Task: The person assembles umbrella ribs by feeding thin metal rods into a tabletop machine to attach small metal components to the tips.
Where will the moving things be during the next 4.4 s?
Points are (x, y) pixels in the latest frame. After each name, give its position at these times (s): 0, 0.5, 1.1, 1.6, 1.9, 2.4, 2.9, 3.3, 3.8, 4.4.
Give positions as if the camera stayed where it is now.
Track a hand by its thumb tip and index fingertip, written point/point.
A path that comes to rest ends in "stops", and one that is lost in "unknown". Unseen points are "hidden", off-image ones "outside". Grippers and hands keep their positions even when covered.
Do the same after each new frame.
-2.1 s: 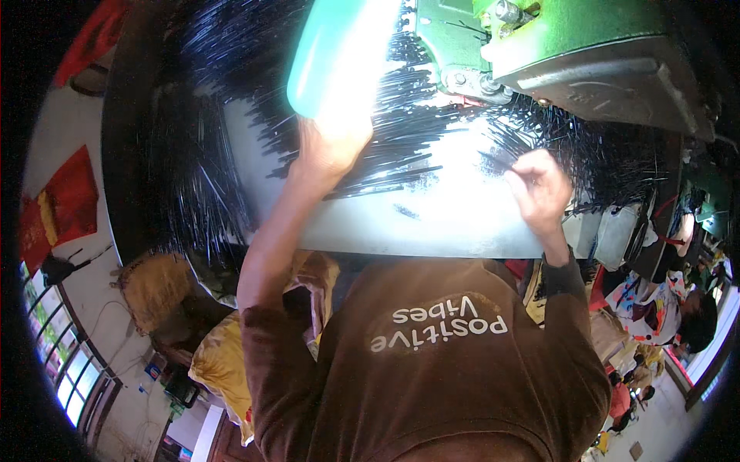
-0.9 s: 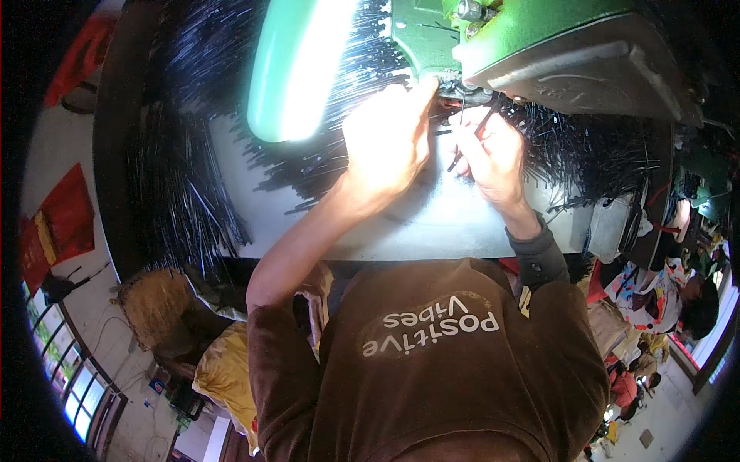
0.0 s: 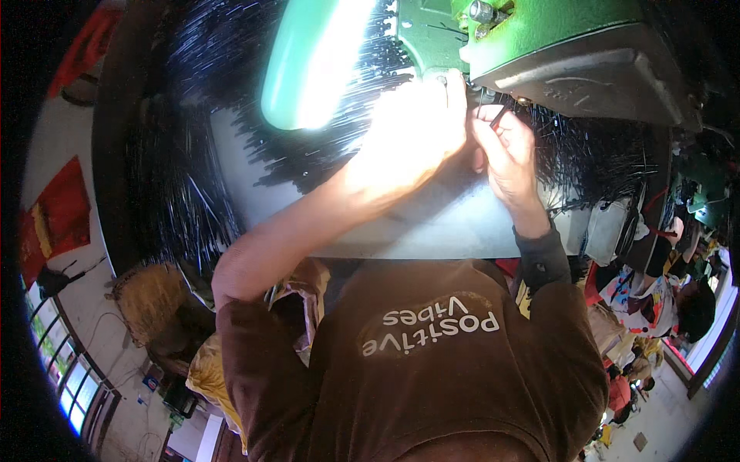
black channel umbrella rib: (437, 105) (431, 115) (419, 133) (430, 133) (443, 120) (435, 109) (433, 108) (434, 107) (447, 101) (451, 96)
short black strut with attached wire: (497, 119) (443, 127) (451, 127) (435, 154) (445, 144) (455, 136) (462, 148) (464, 146) (472, 141) (480, 136)
left hand: (438, 115)/(452, 87) (404, 139)/(409, 155) (378, 158)/(389, 167) (405, 155)/(407, 142) (421, 138)/(422, 132) (413, 130)/(414, 119) (416, 126)/(414, 114) (417, 128)/(416, 114) (429, 119)/(434, 103) (416, 135)/(433, 89)
right hand: (476, 124)/(469, 121) (465, 119)/(449, 109) (460, 134)/(452, 119) (461, 130)/(439, 132) (468, 120)/(446, 123) (465, 114)/(447, 128) (469, 113)/(451, 120) (469, 114)/(451, 121) (481, 105)/(464, 113) (481, 105)/(467, 115)

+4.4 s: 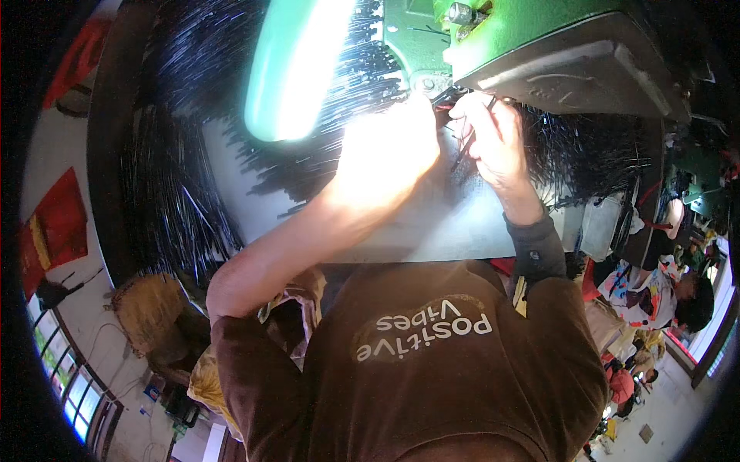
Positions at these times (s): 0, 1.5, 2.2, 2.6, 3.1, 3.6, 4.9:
black channel umbrella rib: (439, 98) (424, 122) (412, 138) (402, 126) (405, 134) (409, 137) (448, 87)
short black strut with attached wire: (469, 136) (437, 125) hidden hidden hidden (452, 136) (500, 106)
left hand: (405, 138)/(421, 91) (409, 147)/(409, 164) (405, 138)/(398, 155) (398, 137)/(390, 151) (407, 138)/(400, 154) (417, 140)/(412, 157) (400, 75)/(414, 77)
right hand: (469, 106)/(456, 116) (440, 128)/(433, 104) (498, 119)/(500, 102) (524, 110)/(493, 87) (530, 99)/(501, 84) (493, 131)/(480, 131) (540, 113)/(497, 98)

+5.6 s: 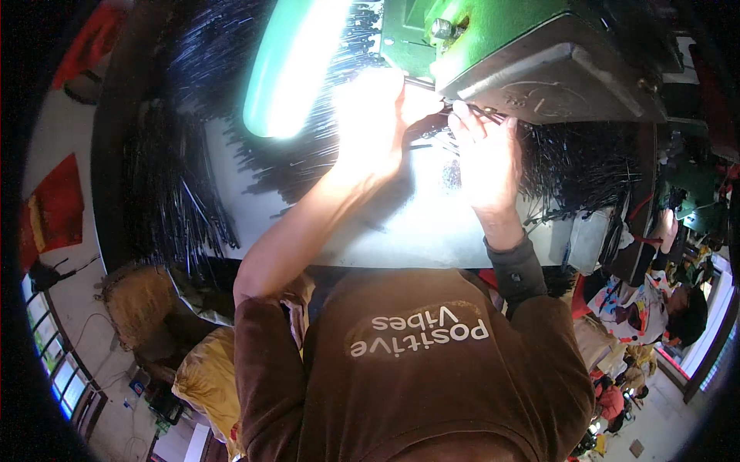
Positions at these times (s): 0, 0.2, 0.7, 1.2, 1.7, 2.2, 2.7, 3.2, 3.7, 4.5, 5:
black channel umbrella rib: (434, 90) (428, 86) (424, 85) (426, 84) (433, 181) (450, 211) (422, 233) (404, 192) (397, 178) (399, 185) (403, 193)
short black strut with attached wire: (488, 113) (486, 113) (471, 148) (457, 181) (443, 211) (462, 239) (440, 231) (415, 221) (402, 222) (381, 223) (383, 220)
long thin black rod: hidden hidden hidden hidden hidden hidden hidden hidden (471, 211) (469, 201) (476, 195)
left hand: (401, 77)/(405, 79) (399, 74)/(401, 77) (399, 75)/(404, 80) (402, 72)/(407, 79) (366, 130)/(379, 134) (411, 159)/(418, 163) (403, 169)/(404, 173) (395, 129)/(400, 133) (431, 124)/(426, 115) (435, 123)/(427, 108) (441, 115)/(438, 123)
right hand: (516, 119)/(473, 102) (512, 115)/(474, 101) (510, 114)/(479, 112) (513, 118)/(486, 120) (536, 207)/(532, 195) (576, 184)/(579, 179) (575, 185)/(580, 179) (446, 151)/(445, 138) (446, 125)/(441, 128) (447, 123)/(439, 124) (459, 118)/(448, 118)

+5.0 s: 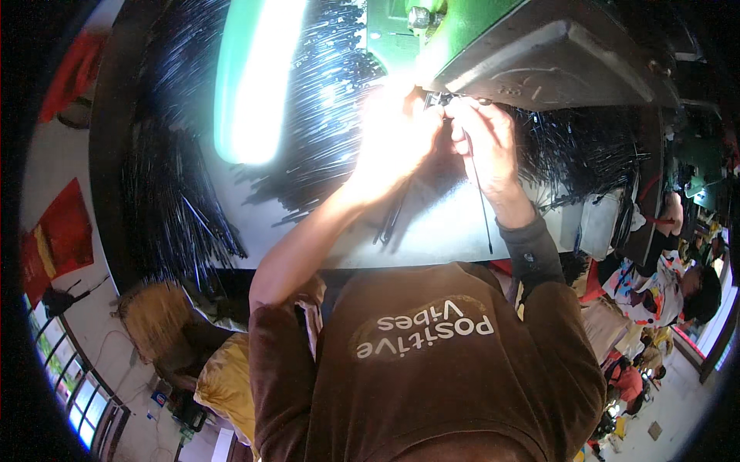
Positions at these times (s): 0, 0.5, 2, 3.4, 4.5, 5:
black channel umbrella rib: (405, 191) (404, 187) (417, 169) hidden hidden hidden
short black strut with attached wire: (386, 219) (388, 219) (406, 208) hidden hidden hidden
long thin black rod: (480, 187) (479, 184) (436, 195) hidden hidden hidden
left hand: (437, 107)/(435, 115) (444, 106)/(439, 119) (439, 97)/(434, 87) (283, 197)/(268, 185) (349, 217)/(342, 208) (354, 221)/(359, 211)
right hand: (456, 109)/(444, 109) (462, 104)/(449, 110) (439, 140)/(430, 164) (473, 145)/(474, 137) (490, 176)/(492, 165) (482, 185)/(482, 183)

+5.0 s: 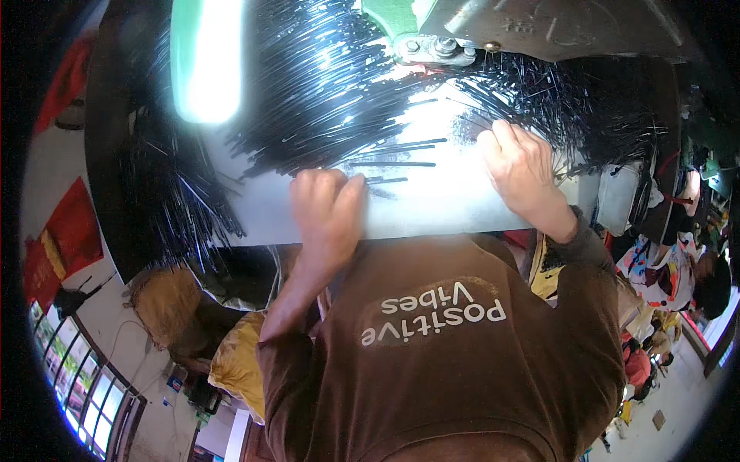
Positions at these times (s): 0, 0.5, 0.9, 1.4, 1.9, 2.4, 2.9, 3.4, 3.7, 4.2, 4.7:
short black metal strut: (375, 181) (379, 184) (383, 119) (413, 68) (411, 68) hidden hidden hidden hidden hidden (479, 183)
thin hooked wire: (482, 121) (487, 128) (460, 132) (445, 97) (446, 94) (456, 68) (455, 67) (456, 69) (465, 120) (472, 201) (472, 201)
left hand: (356, 191)/(360, 181) (361, 189)/(358, 180) (371, 135)/(372, 114) (388, 87)/(389, 78) (389, 87)/(391, 76) (411, 73)/(418, 53) (410, 71)/(416, 55) (411, 71)/(417, 55) (394, 82)/(405, 64) (407, 148)/(415, 134) (417, 154)/(431, 135)
right hand: (493, 150)/(492, 147) (506, 145)/(511, 140) (462, 135)/(459, 124) (438, 101)/(435, 82) (438, 93)/(433, 78) (454, 74)/(444, 70) (450, 72)/(444, 68) (449, 73)/(446, 71) (455, 75)/(440, 78) (526, 113)/(522, 102) (498, 121)/(499, 116)

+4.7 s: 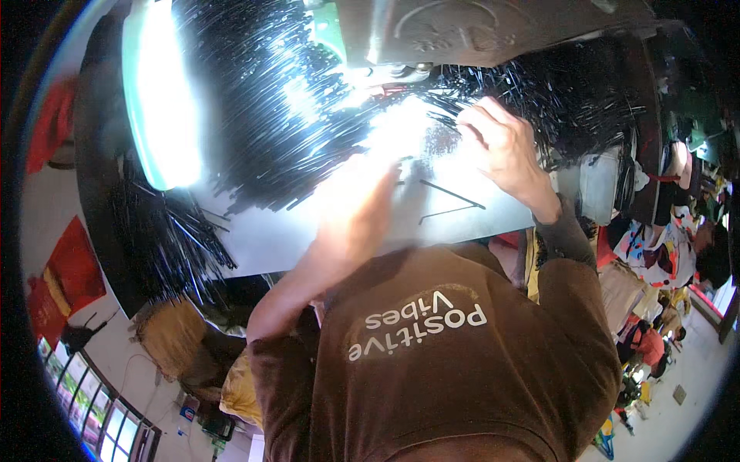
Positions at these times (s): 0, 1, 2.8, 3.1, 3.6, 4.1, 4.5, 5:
short black metal strut: hidden (375, 84) hidden (394, 151) (486, 158) (451, 140) (428, 115) (427, 114)
thin hooked wire: hidden (406, 117) hidden (409, 161) (471, 150) (428, 122) (406, 103) (406, 102)
black channel umbrella rib: hidden hidden hidden hidden hidden (325, 75) (381, 76) (385, 76)
left hand: (386, 174)/(397, 153) (369, 100)/(370, 90) (393, 118)/(395, 92) (309, 109)/(302, 91) (297, 98)/(290, 89) (336, 94)/(340, 77) (359, 97)/(364, 79) (363, 100)/(368, 81)
right hand: (466, 129)/(466, 125) (403, 122)/(402, 109) (411, 74)/(407, 84) (403, 129)/(401, 134) (487, 156)/(485, 153) (431, 142)/(430, 136) (403, 112)/(400, 106) (402, 109)/(397, 104)

